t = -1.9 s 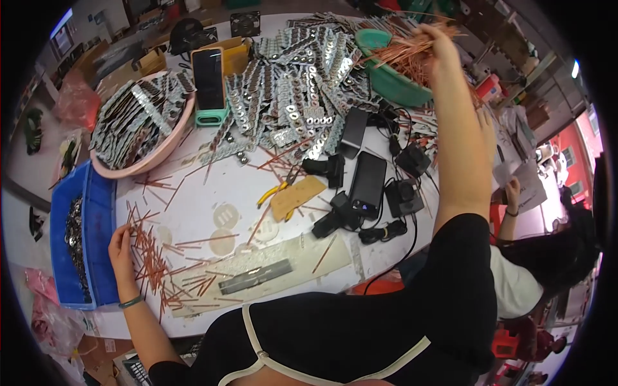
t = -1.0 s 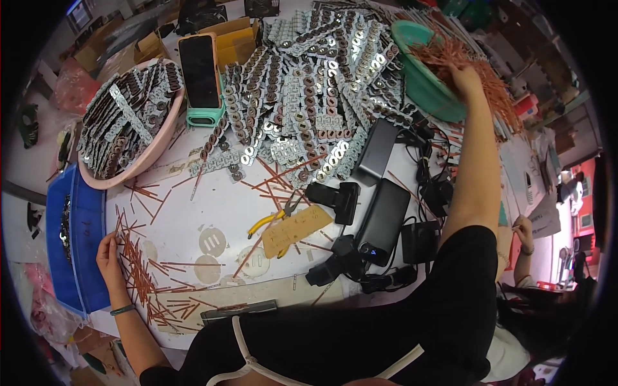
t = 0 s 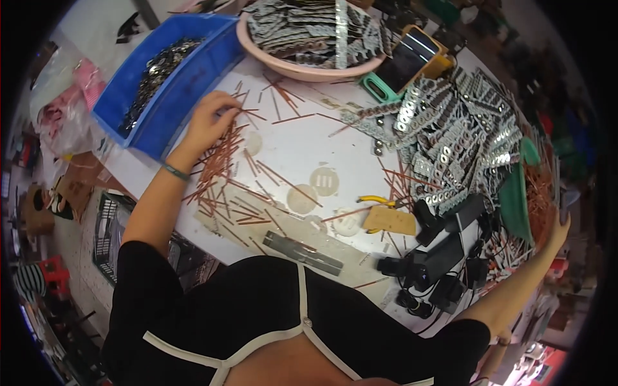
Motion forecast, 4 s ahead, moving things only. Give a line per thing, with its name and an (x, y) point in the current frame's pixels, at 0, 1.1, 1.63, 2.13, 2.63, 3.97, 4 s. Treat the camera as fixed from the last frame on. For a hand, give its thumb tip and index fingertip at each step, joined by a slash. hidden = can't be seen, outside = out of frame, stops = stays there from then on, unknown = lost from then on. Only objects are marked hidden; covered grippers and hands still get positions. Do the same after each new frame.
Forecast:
large bunch of thin copper strips: (220, 159) (218, 138) (221, 141) (215, 139) stops
left hand: (237, 109)/(239, 102) (221, 198)/(235, 159) (202, 193)/(222, 185) (201, 178)/(208, 172) (209, 201)/(211, 191) (224, 216)/(229, 188) (222, 209)/(226, 183)
right hand: (557, 210)/(564, 210) (274, 155)/(273, 138) (279, 181)/(276, 168) (252, 175)/(254, 163) (239, 152)/(244, 138) (262, 205)/(266, 189) (263, 196)/(267, 184)

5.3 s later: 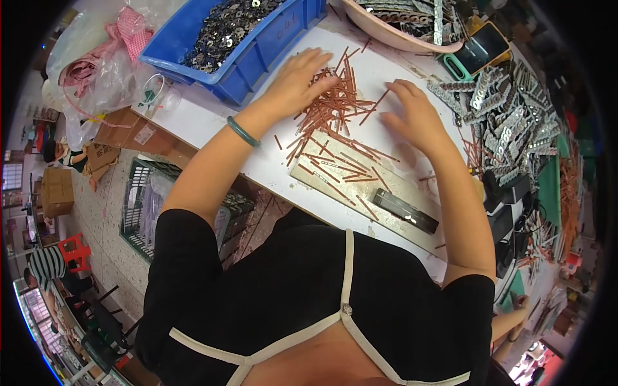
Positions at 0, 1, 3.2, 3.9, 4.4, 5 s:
large bunch of thin copper strips: (331, 101) (335, 79) (336, 80) (337, 79) (330, 74) (406, 41)
left hand: (336, 84)/(333, 59) (323, 84)/(312, 59) (342, 105)/(331, 71) (336, 93)/(333, 73) (335, 91)/(327, 69) (329, 49)/(318, 34)
right hand: (382, 117)/(383, 91) (381, 95)/(379, 81) (348, 95)/(337, 63) (350, 85)/(343, 72) (351, 88)/(343, 73) (400, 52)/(398, 46)

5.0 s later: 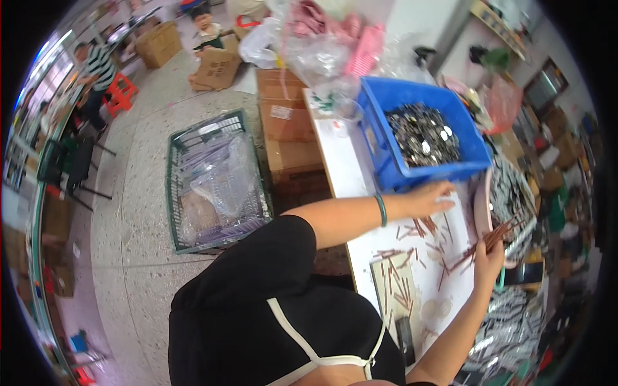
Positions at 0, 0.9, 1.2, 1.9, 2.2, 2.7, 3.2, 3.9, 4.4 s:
large bunch of thin copper strips: (491, 239) hidden outside hidden hidden hidden hidden hidden hidden
small bunch of thin copper strips: (427, 230) (427, 230) (427, 230) (422, 229) (425, 221) (426, 221) (425, 232) (414, 231) (423, 232)
left hand: (451, 208)/(452, 191) (419, 195)/(421, 193) (424, 208)/(428, 198) (413, 227)/(427, 218) (392, 242)/(409, 243) (413, 228)/(427, 211) (414, 241)/(436, 219) (391, 246)/(422, 213) (415, 241)/(437, 218)

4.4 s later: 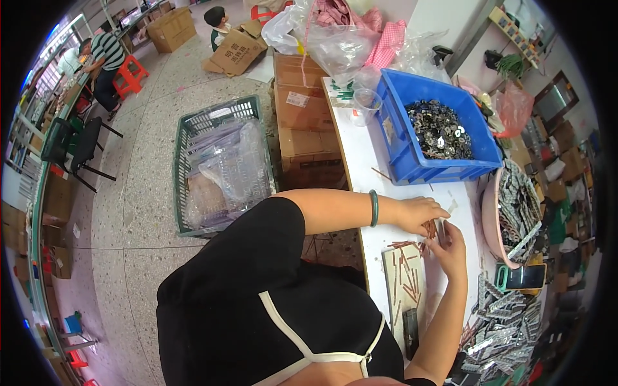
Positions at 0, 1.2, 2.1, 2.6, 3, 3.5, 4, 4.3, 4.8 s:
small bunch of thin copper strips: (433, 230) (426, 219) (455, 220) (504, 336) hidden hidden hidden hidden hidden
tan rectangular pad: (453, 356) (453, 356) (453, 356) (453, 356) (453, 356) (453, 356) (453, 356) (449, 339) (461, 206)
left hand: (424, 238)/(447, 216) (426, 208)/(444, 194) (422, 195)/(436, 190) (430, 251)/(448, 246) (437, 248)/(452, 247) (452, 285)/(457, 280) (451, 316)/(456, 304) (440, 333)/(446, 328) (468, 274)/(473, 272)
right hand: (431, 241)/(445, 224) (413, 224)/(430, 221) (445, 225)/(449, 222) (503, 330)/(507, 327) unknown

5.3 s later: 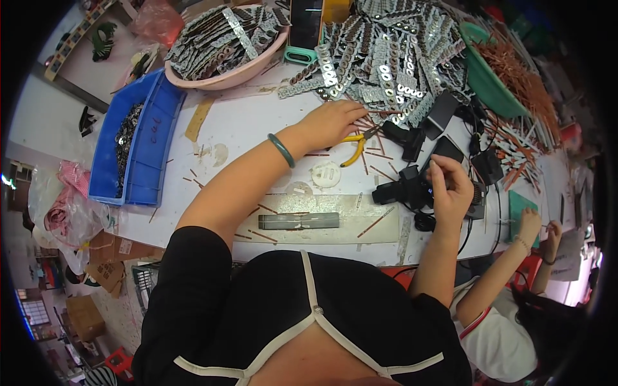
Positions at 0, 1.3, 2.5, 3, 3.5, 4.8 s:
left hand: (354, 127)/(362, 116) (341, 126)/(351, 118) (255, 178)/(267, 167) (327, 165)/(336, 157) (301, 141)/(303, 134) (208, 166)/(208, 151)
right hand: (434, 165)/(434, 158) (429, 164)/(429, 156) (434, 164)/(434, 155) (440, 153)/(440, 144) stops

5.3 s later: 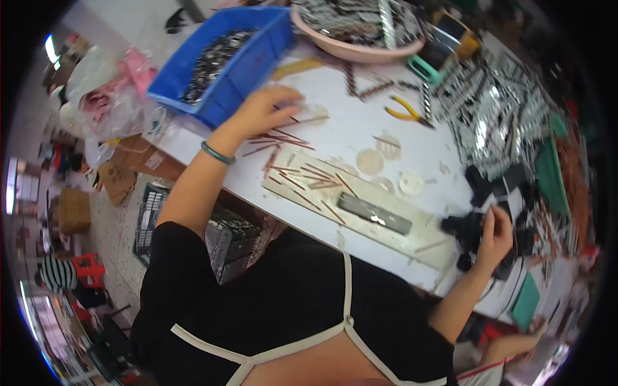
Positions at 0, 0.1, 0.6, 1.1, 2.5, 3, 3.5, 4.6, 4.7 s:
left hand: (295, 117)/(299, 103) (316, 115)/(322, 96) (374, 158)/(391, 152) (314, 190)/(327, 163) (308, 183)/(313, 172) (307, 182)/(316, 172) (308, 182)/(318, 171) (326, 179)/(330, 173) (326, 180)/(330, 174)
right hand: (489, 214)/(491, 206) (490, 210)/(491, 203) (490, 212)/(491, 205) (498, 212)/(502, 205) (437, 219)/(440, 210) (435, 224)/(438, 215) (448, 230)/(451, 225) (453, 252)/(455, 239) (455, 255)/(457, 241)

